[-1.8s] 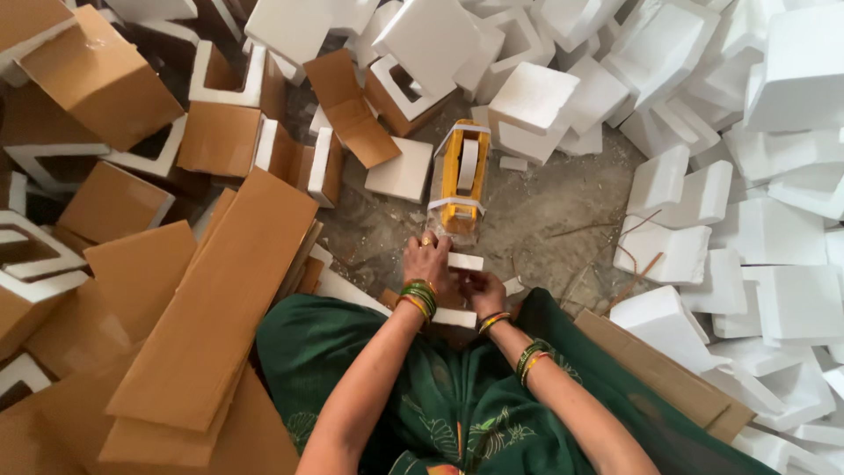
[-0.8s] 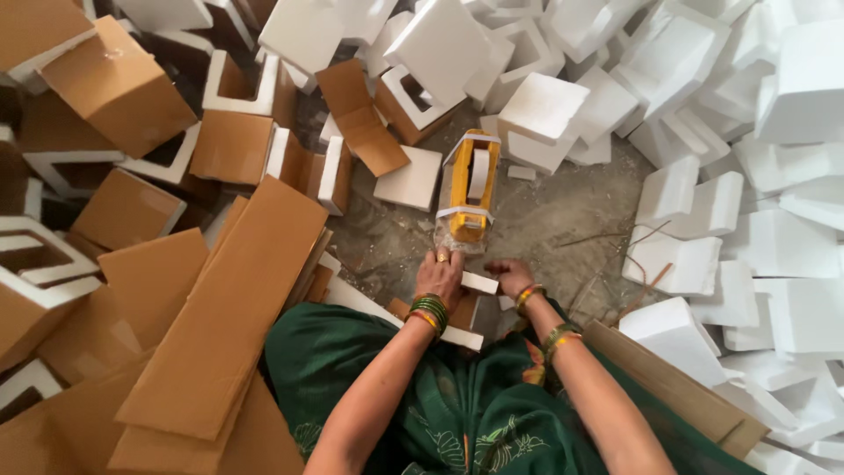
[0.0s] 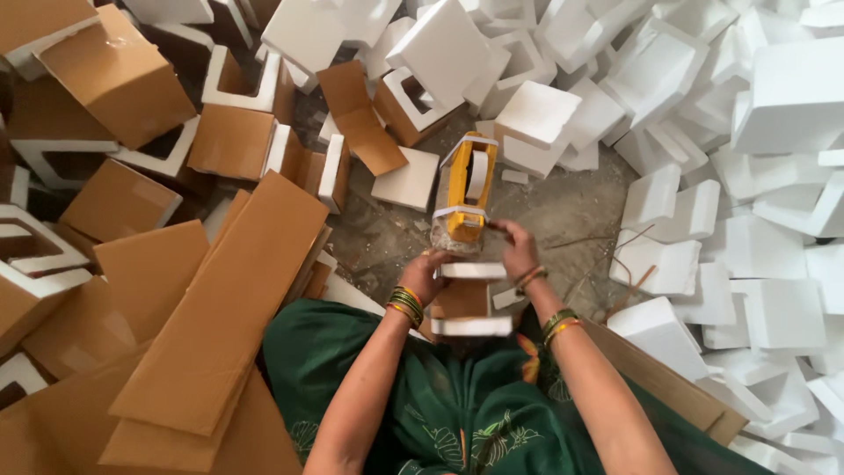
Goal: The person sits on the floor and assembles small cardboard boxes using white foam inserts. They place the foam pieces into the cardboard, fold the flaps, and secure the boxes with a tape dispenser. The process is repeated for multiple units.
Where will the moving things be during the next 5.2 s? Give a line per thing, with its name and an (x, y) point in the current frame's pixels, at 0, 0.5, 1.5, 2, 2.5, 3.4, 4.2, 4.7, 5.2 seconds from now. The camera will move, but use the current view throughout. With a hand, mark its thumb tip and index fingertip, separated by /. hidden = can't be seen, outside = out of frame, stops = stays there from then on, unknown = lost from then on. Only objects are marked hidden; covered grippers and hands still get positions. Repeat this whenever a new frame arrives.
cardboard-covered U-shaped foam piece: (468, 300) (463, 299) (467, 312) (460, 300) (461, 308) (487, 314) (459, 307) (446, 283) (452, 277)
left hand: (446, 282)/(452, 261) (448, 279)/(454, 258) (457, 279)/(461, 262) (450, 284)/(448, 260) (455, 287)/(456, 264) (458, 307)/(455, 266) (439, 294)/(369, 255) (420, 303)/(401, 280) (427, 301)/(411, 273)
right hand: (499, 243)/(492, 226) (463, 290)/(461, 283) (512, 267)/(498, 262) (454, 250)/(459, 253) (450, 253)/(461, 245) (484, 288)/(479, 265) (463, 267)/(452, 249) (478, 207)/(477, 207) (444, 331)/(447, 329)

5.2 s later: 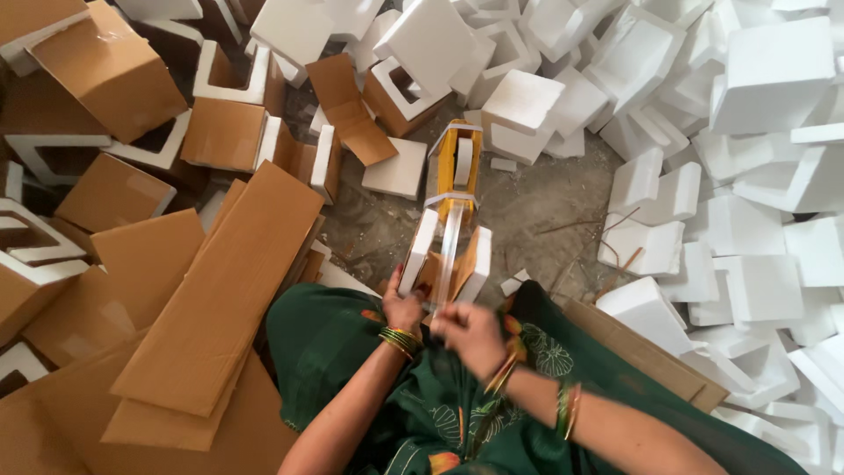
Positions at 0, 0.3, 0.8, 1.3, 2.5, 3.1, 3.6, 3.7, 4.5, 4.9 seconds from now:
cardboard-covered U-shaped foam piece: (446, 265) (443, 267) (455, 269) (441, 287) (491, 380) (43, 76) hidden hidden hidden hidden
long cardboard strip: (220, 286) (220, 286) (220, 286) (220, 286) (220, 286) (220, 286) (220, 286) (220, 286) (197, 280) (435, 293)
left hand: (422, 290)/(405, 263) (424, 284)/(416, 269) (429, 288)/(421, 266) (419, 308)/(401, 281) (466, 363)/(477, 351) (220, 189)/(178, 156) (341, 184)/(327, 175) (369, 217)/(356, 195) (258, 214)/(185, 108) (319, 246)/(345, 209)
right hand: (439, 317)/(441, 315) (435, 327)/(436, 324) (471, 282)/(470, 276) (463, 236)/(453, 243) (499, 315)/(458, 288) (490, 296)/(485, 295) (536, 306)/(536, 290) (561, 334)/(564, 301) (497, 270)/(498, 251) (535, 172)/(526, 167)

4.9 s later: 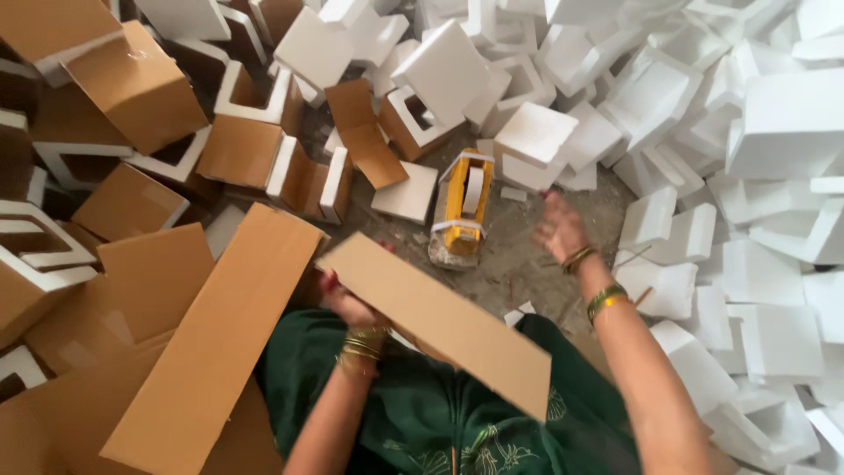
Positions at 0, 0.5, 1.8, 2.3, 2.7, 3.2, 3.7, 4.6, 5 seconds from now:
long cardboard strip: (442, 323) (458, 307) (530, 311) (470, 307) (453, 335) hidden hidden (448, 308) hidden
white U-shaped foam insert: (534, 145) (553, 153) (494, 324) (462, 383) (465, 334) (461, 292) (459, 296) (459, 297) (434, 293)
short cardboard strip: (655, 396) (655, 396) (655, 396) (655, 396) (655, 396) (655, 396) (661, 405) (600, 271) (492, 296)
stack of short cardboard strips: (666, 405) (666, 405) (666, 405) (666, 405) (666, 405) (666, 405) (667, 412) (588, 302) (588, 302)
left hand: (328, 268)/(356, 231) (387, 245)/(371, 250) (453, 347)/(454, 328) (432, 279)/(464, 295) (456, 289)/(467, 291) (457, 275)/(458, 255) (456, 326)/(464, 302) (451, 331)/(463, 304) (423, 270)/(440, 274)
right hand: (549, 203)/(540, 197) (561, 191)/(594, 155) (450, 333)/(475, 321) (476, 458)/(461, 405) (486, 374)/(470, 347) (454, 333)/(458, 310) (557, 329)/(565, 322) (618, 269)/(612, 256) (510, 332)/(492, 323)

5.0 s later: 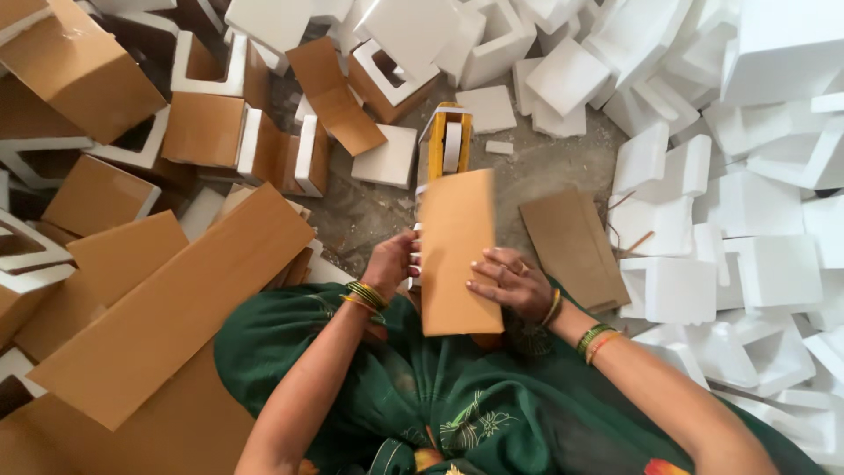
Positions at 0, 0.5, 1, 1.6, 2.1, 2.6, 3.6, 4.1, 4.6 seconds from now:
white U-shaped foam insert: (417, 257) (433, 257) (446, 256) (450, 260) (446, 257) stops
short cardboard strip: (459, 252) (445, 251) (444, 258) (452, 258) (444, 257) (450, 256) (443, 254) stops
left hand: (405, 235)/(424, 237) (422, 251)/(420, 242) (421, 249)/(417, 244) (419, 255)/(415, 247) (413, 249)/(415, 248) (424, 252)/(417, 249) (426, 248)/(406, 240) (422, 239)/(420, 235) (422, 238)/(410, 224)
right hand: (491, 289)/(472, 281) (440, 278)/(443, 255) (433, 264)/(434, 254) (418, 271)/(426, 279) (469, 256)/(477, 249) (459, 249)/(481, 239) (457, 244)/(471, 219) (459, 241)/(465, 221) (457, 245)/(459, 224)

